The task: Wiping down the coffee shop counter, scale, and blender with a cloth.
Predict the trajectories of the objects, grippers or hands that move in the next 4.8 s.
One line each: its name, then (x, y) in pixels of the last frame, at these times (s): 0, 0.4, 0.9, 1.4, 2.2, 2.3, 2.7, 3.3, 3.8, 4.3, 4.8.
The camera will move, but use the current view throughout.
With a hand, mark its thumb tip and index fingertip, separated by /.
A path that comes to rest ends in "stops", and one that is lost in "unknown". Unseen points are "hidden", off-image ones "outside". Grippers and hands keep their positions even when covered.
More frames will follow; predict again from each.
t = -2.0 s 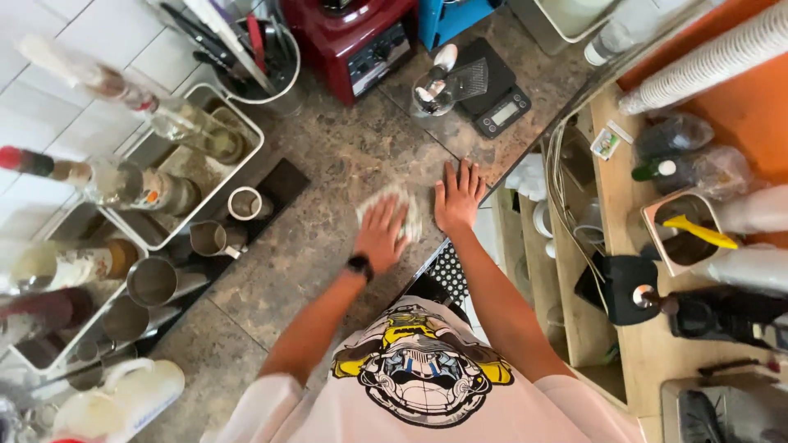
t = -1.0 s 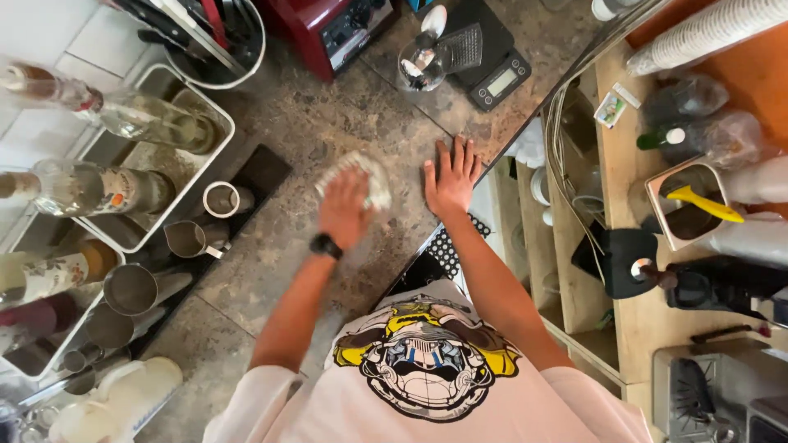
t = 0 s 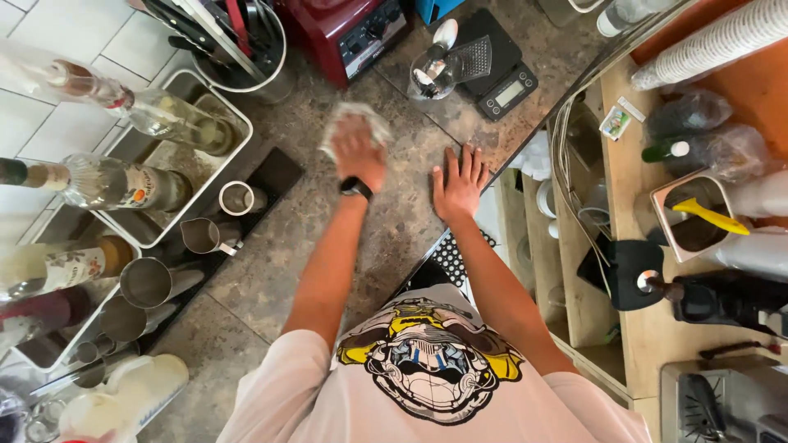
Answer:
pale folded cleaning cloth: (356, 133) (327, 119) (351, 137) (390, 173) (413, 177) (436, 162) (402, 218) (397, 218) (404, 201) (418, 189) (432, 162)
left hand: (382, 145)/(362, 118) (353, 130)/(333, 102) (372, 152)/(361, 122) (405, 189)/(407, 158) (354, 216)/(335, 191) (342, 223)/(320, 198) (338, 226)/(315, 200) stops
right hand: (434, 168)/(447, 148) (435, 167)/(448, 147) (433, 167)/(446, 148) (434, 167)/(444, 148) (392, 196)/(392, 166) (409, 180)/(416, 150) (388, 243)/(382, 215) (384, 240)/(374, 215) (385, 221)/(380, 192) (396, 212)/(393, 182) (405, 181)/(409, 151)

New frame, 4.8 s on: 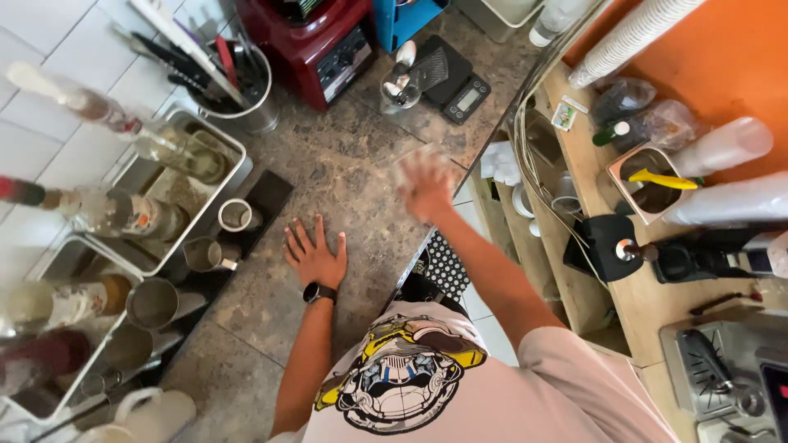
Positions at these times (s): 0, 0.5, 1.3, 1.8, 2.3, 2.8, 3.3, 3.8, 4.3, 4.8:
pale folded cleaning cloth: (422, 170) (440, 166) (391, 220) (396, 188) (427, 168) (446, 171) (438, 176) (411, 220) (388, 225) (387, 207)
right hand: (400, 190)/(400, 163) (417, 182)/(416, 158) (381, 241)/(367, 217) (383, 209)/(375, 182) (401, 187)/(404, 160) (423, 189)/(423, 164) (421, 195)/(416, 172) (399, 244)/(390, 222) (382, 244)/(368, 222) (377, 228)/(367, 204)

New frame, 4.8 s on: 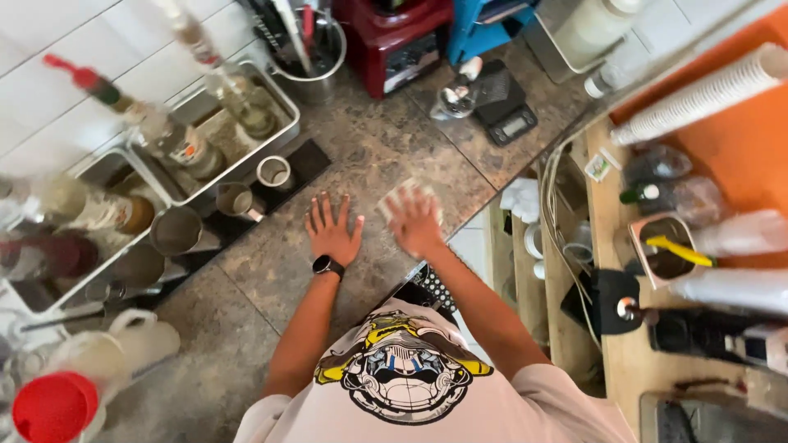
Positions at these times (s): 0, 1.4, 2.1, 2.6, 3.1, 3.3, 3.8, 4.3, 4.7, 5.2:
pale folded cleaning cloth: (409, 204) (511, 163) (483, 195) (518, 177) (518, 178) (487, 207) (498, 167) (518, 159) (537, 148) (527, 119)
left hand: (363, 220)/(346, 198) (421, 217)/(409, 192) (428, 217)/(416, 194) (427, 217)/(415, 196) (428, 217)/(415, 198) (428, 215)/(415, 195) (430, 214)/(416, 194) stops
right hand: (394, 222)/(390, 197) (493, 176)/(490, 161) (477, 207)/(469, 191) (512, 179)/(504, 179) (522, 170)/(519, 171) (494, 202)/(485, 202) (484, 181)/(481, 159) (502, 172)/(502, 154) (522, 150)/(526, 138) (517, 127)/(517, 119)

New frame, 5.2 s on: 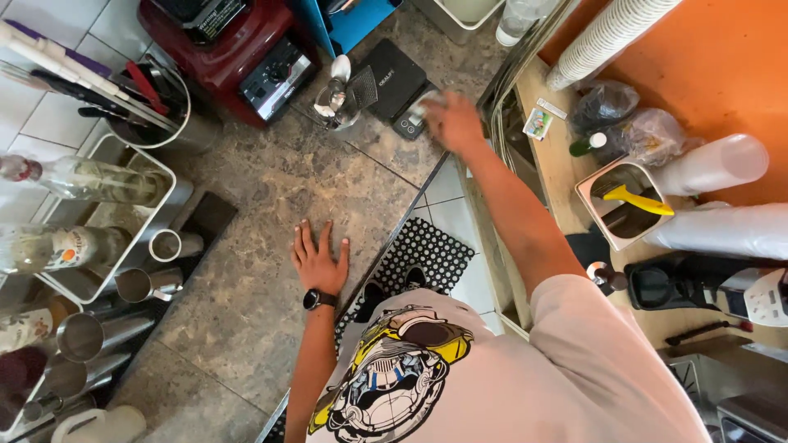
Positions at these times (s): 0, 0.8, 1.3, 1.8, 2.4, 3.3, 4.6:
pale folded cleaning cloth: (433, 110) (414, 169) (358, 207) (355, 207) (309, 184) (338, 233) (351, 225)
left hand: (348, 241)/(330, 222) (349, 242)/(333, 221) (347, 244)/(330, 224) (387, 216)/(372, 187) (339, 192)/(324, 163) (361, 244)/(356, 215) (372, 243)/(373, 212)
right hand: (425, 121)/(422, 113) (400, 179)/(403, 153) (338, 232)/(333, 203) (398, 219)/(395, 194) (387, 228)/(393, 198) (395, 229)/(396, 202) (401, 224)/(398, 200)

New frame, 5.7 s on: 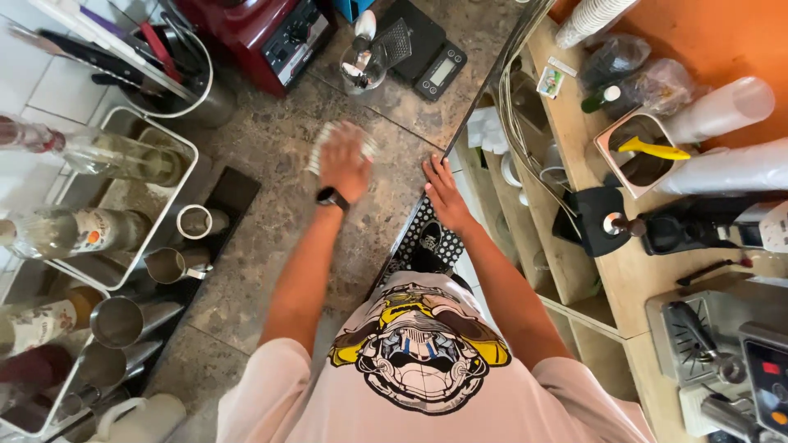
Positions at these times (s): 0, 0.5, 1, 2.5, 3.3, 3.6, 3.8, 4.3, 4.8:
pale folded cleaning cloth: (342, 149) (332, 153) (408, 168) (431, 140) (441, 159) (437, 170) (450, 146) (454, 159) (452, 170)
left hand: (370, 157)/(361, 128) (364, 160)/(347, 130) (371, 182)/(358, 155) (349, 202)/(328, 175) (353, 204)/(331, 174) stops
right hand: (428, 184)/(423, 161) (429, 183)/(423, 162) (385, 191)/(385, 158) (407, 158)/(412, 134) (425, 167)/(448, 144) (425, 173)/(448, 159) (446, 142)/(461, 136) (449, 153)/(453, 153) (448, 166)/(452, 166)

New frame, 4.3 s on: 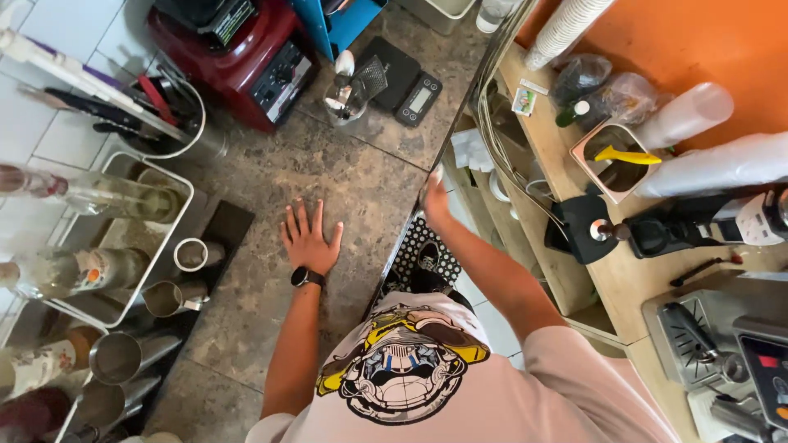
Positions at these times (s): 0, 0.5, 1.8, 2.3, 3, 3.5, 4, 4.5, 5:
pale folded cleaning cloth: (435, 180) (433, 189) (388, 176) (376, 177) (373, 223) (373, 213) (391, 189) (382, 199) (367, 176)
right hand: (429, 173)/(434, 174) (428, 185)/(433, 186) (365, 198)/(380, 160) (355, 200)/(370, 162) (359, 244)/(359, 202) (356, 238)/(354, 202) (376, 215)/(374, 181) (372, 224)/(367, 189) (355, 203)/(355, 171)

